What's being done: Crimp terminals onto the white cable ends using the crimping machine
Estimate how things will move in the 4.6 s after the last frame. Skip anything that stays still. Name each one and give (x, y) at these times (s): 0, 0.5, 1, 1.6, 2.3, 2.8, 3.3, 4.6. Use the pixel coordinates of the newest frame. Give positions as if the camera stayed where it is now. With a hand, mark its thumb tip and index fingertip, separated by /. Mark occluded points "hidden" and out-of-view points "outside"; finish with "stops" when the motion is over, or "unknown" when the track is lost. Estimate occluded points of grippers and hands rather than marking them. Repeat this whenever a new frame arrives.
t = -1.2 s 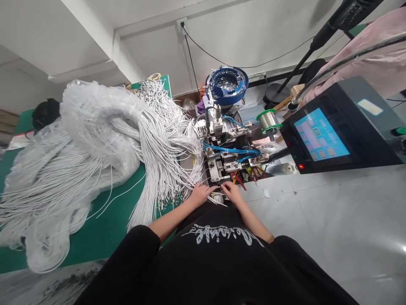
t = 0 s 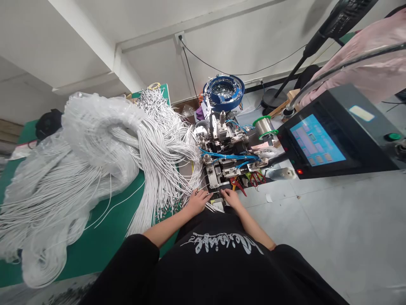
thin white cable: hidden (213, 200) (213, 195) (215, 195) (214, 192) (214, 192) (214, 192) hidden
right hand: (222, 190)/(224, 197) (219, 197)/(219, 200) (219, 196)/(216, 193) (223, 191)/(219, 191) (222, 191)/(220, 193) (221, 190)/(222, 194) (221, 190)/(222, 194) (223, 190)/(225, 197)

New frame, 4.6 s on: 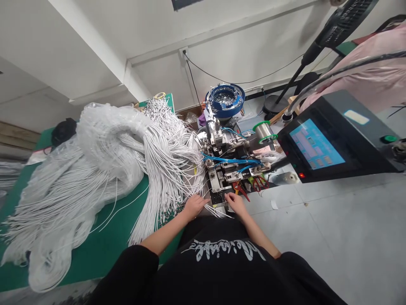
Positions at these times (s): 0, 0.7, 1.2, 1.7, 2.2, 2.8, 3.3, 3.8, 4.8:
right hand: (225, 195)/(227, 202) (219, 203)/(216, 200) (228, 193)/(226, 193) (224, 195)/(221, 197) (224, 195)/(223, 198) (223, 195)/(223, 198) (229, 195)/(229, 200) (230, 197)/(231, 202) (231, 198)/(230, 203)

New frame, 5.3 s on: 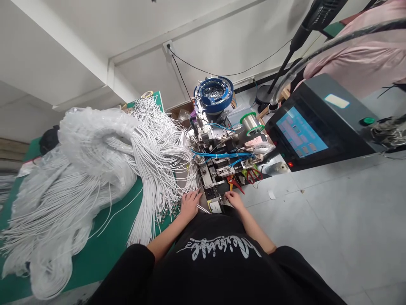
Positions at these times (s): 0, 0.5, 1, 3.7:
left hand: (196, 202)/(202, 194) (195, 202)/(202, 194) (194, 202)/(201, 195) (141, 292)/(147, 281)
right hand: (225, 193)/(224, 198) (228, 193)/(226, 197) (238, 190)/(236, 192) (160, 255)/(163, 253)

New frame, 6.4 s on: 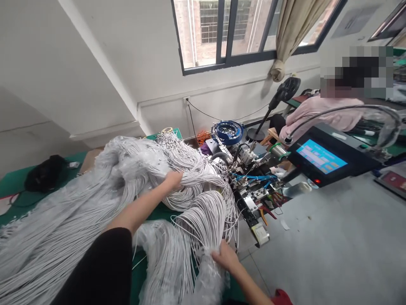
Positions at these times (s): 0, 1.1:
large plastic-wrapped white cable bundle: (130, 182) (111, 208)
looped plastic-wrapped white cable bundle: (187, 254) (189, 271)
left hand: (181, 187)/(181, 175) (97, 270)/(111, 251)

